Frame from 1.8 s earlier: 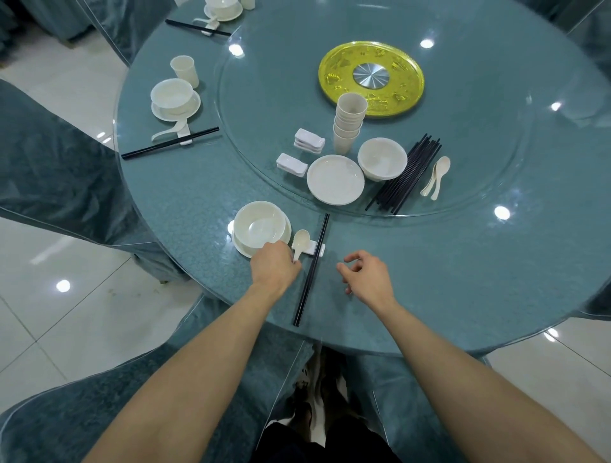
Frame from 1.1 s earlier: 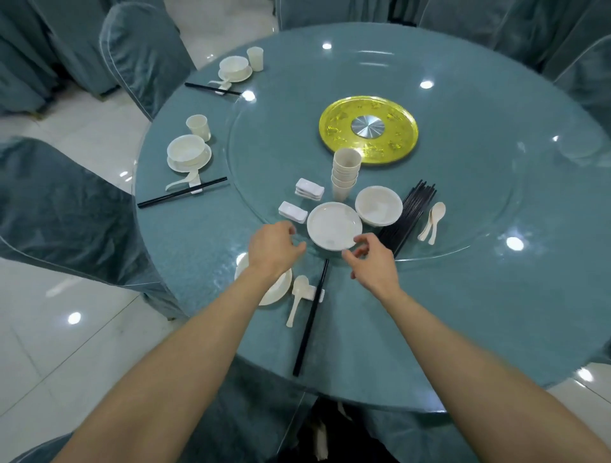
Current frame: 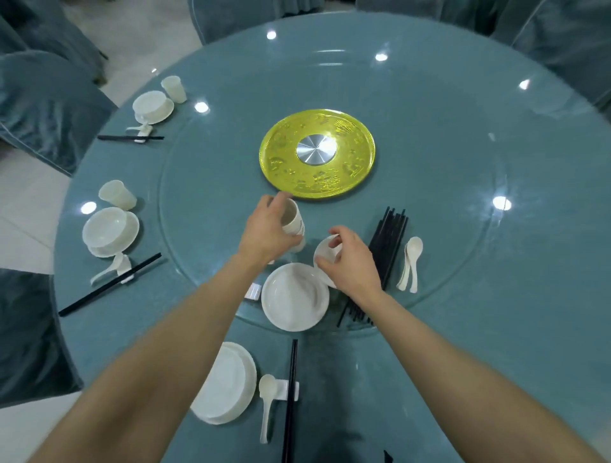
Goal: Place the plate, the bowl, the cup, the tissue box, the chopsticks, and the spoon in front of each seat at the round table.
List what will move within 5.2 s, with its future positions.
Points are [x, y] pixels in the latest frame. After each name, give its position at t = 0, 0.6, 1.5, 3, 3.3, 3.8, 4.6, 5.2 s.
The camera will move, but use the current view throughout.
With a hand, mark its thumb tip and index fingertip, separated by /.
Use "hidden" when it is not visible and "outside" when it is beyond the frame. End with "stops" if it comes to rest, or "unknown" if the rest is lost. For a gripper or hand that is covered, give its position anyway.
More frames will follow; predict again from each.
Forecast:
stack of white cups: [292, 221] [280, 216] [297, 227] [291, 234] stops
white cup: hidden [306, 236] [339, 227] [180, 329] [189, 333] [187, 337] stops
left hand: [300, 238]/[291, 198] [292, 227]/[273, 196] [306, 249]/[299, 205] [192, 348]/[177, 313] [195, 355]/[191, 315] [190, 351]/[182, 306] [221, 401]/[203, 345] outside
right hand: [317, 257]/[331, 233] [288, 252]/[299, 218] [335, 246]/[348, 212] [246, 317]/[246, 287] [248, 317]/[247, 286] [247, 320]/[248, 284] [291, 402]/[312, 331] outside

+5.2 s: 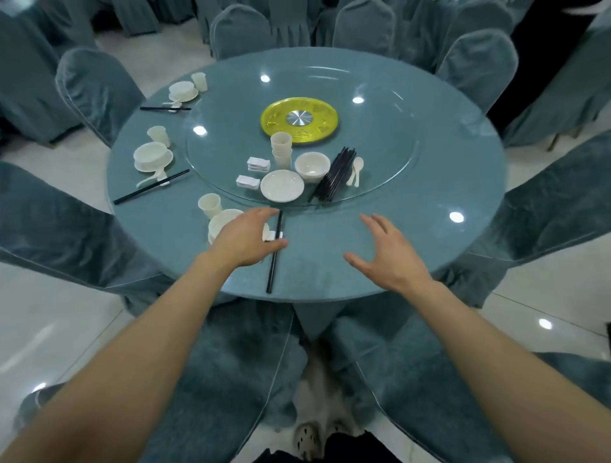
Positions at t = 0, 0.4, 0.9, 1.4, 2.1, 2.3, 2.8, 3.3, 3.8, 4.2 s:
left hand: [289, 239]/[276, 209] [360, 254]/[346, 219] [449, 278]/[419, 243] [473, 251]/[445, 217] [507, 217]/[475, 203] [505, 209]/[473, 195] [464, 196]/[437, 187] [409, 201]/[384, 198] [374, 223]/[354, 224] [368, 223]/[346, 217]
right hand: [345, 253]/[365, 214] [423, 270]/[442, 229] [515, 276]/[518, 231] [527, 253]/[529, 209] [543, 199]/[527, 171] [542, 190]/[523, 163] [496, 181]/[479, 159] [438, 188]/[420, 170] [386, 198]/[368, 184] [375, 202]/[358, 188]

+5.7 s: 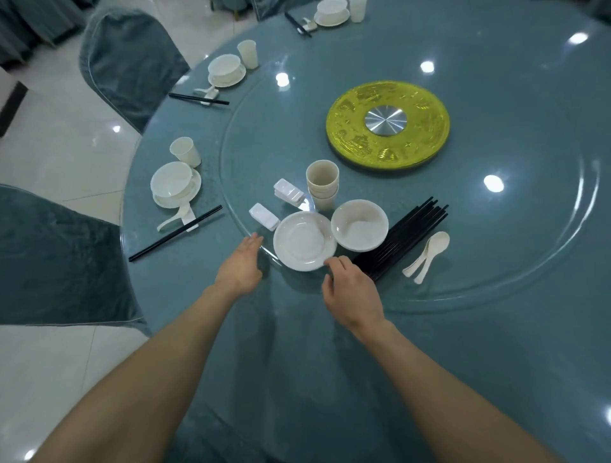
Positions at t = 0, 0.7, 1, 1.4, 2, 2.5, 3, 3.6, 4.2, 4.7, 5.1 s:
small white plate: [305, 241] [305, 241] [334, 252] [334, 252] [332, 252] [315, 253] [269, 304] [275, 327] stops
white bowl: [359, 225] [359, 225] [359, 225] [359, 225] [359, 225] [359, 225] [359, 225] [359, 225] [359, 225] [425, 222] [416, 224]
left hand: [249, 271]/[258, 238] [278, 267]/[285, 257] [310, 253]/[301, 255] [304, 264]/[303, 253] [302, 265]/[301, 250] [287, 257]/[282, 251] [236, 310]/[235, 303] [259, 289]/[257, 280] [351, 227]/[350, 226] [365, 234]/[363, 225] [367, 222]/[368, 211]
right hand: [330, 277]/[328, 267] [358, 267]/[368, 273] [356, 267]/[369, 273] [357, 267]/[369, 272] [355, 269]/[367, 271] [351, 261]/[362, 256] [301, 306]/[304, 291] [322, 298]/[326, 287] [420, 239]/[424, 250] [405, 237]/[417, 240] [417, 228]/[424, 233]

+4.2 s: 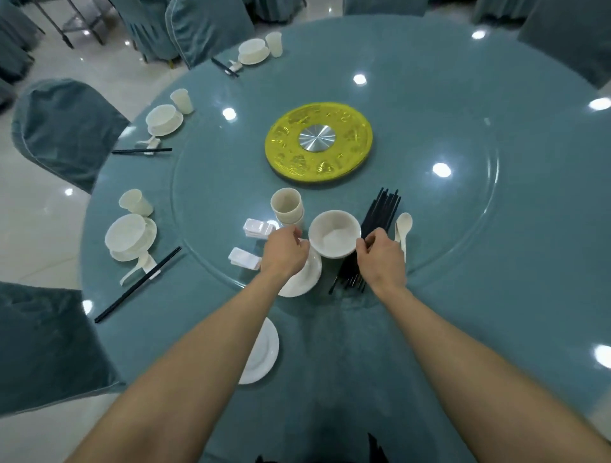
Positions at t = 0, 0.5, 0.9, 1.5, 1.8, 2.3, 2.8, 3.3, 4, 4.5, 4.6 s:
white bowl: [334, 234] [334, 234] [336, 229] [262, 293] [240, 334] [242, 346] stops
small white rectangular chopstick rest: [258, 227] [258, 227] [258, 227] [258, 227] [258, 227] [258, 227] [258, 227] [263, 229] [261, 274] [293, 329] [295, 343]
left hand: [302, 239]/[301, 239] [316, 242]/[313, 235] [314, 231]/[314, 221] [235, 294]/[236, 287] [214, 342]/[215, 331] [211, 325]/[208, 324] [233, 252]/[229, 242] [258, 234]/[262, 218] [263, 284]/[265, 267] [265, 321]/[263, 291] [259, 323]/[257, 296]
right hand: [363, 236]/[369, 245] [352, 237]/[363, 237] [358, 227]/[365, 230] [290, 289]/[296, 282] [267, 331]/[272, 325] [265, 309]/[278, 311] [273, 257]/[280, 253] [278, 255]/[285, 251] [268, 281]/[272, 263] [301, 340]/[310, 327] [304, 355]/[312, 339]

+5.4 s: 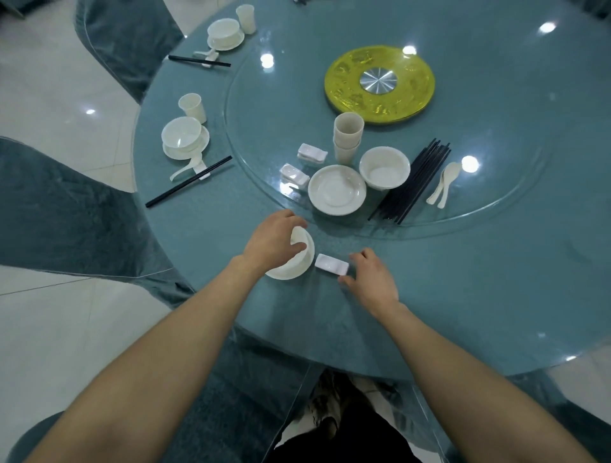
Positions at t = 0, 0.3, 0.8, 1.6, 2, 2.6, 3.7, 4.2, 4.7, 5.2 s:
pair of black chopsticks: hidden hidden hidden hidden [430, 184] [420, 194] [337, 286] [334, 286] [334, 289] [334, 292]
left hand: [305, 245]/[306, 226] [351, 229]/[352, 217] [395, 212]/[388, 214] [401, 220]/[389, 222] [401, 222]/[390, 226] [390, 235]/[381, 244] [325, 327]/[316, 330] [322, 327]/[313, 324] [323, 330]/[314, 325] [338, 289]/[330, 287]
right hand: [342, 277]/[353, 260] [385, 260]/[392, 244] [419, 238]/[421, 225] [422, 233]/[421, 224] [422, 232]/[420, 223] [414, 203]/[407, 209] [338, 291]/[336, 293] [338, 293]/[338, 289] [344, 292]/[344, 290] [376, 263]/[377, 262]

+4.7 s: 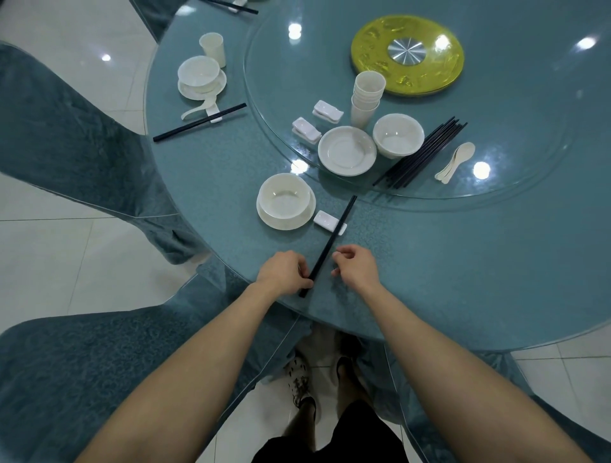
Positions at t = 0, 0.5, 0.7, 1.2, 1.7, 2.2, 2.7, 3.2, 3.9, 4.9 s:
white soup spoon: [458, 159] [458, 159] [458, 159] [458, 159] [459, 160] [440, 158] [345, 169] [326, 204] [321, 219] [324, 218]
left hand: [311, 284]/[304, 278] [332, 246]/[325, 242] [352, 226]/[347, 223] [382, 195]/[377, 193] [390, 190]/[387, 193] [382, 193]/[383, 197] [352, 194]/[349, 196] [316, 231]/[314, 230] [307, 242]/[307, 240] [365, 118]/[363, 77]
right hand: [338, 253]/[338, 252] [374, 228]/[375, 228] [400, 214]/[399, 214] [440, 181]/[444, 191] [444, 187]/[442, 192] [437, 185]/[435, 191] [356, 203]/[357, 211] [346, 233]/[356, 224] [355, 225]/[363, 219] [400, 136]/[410, 127]

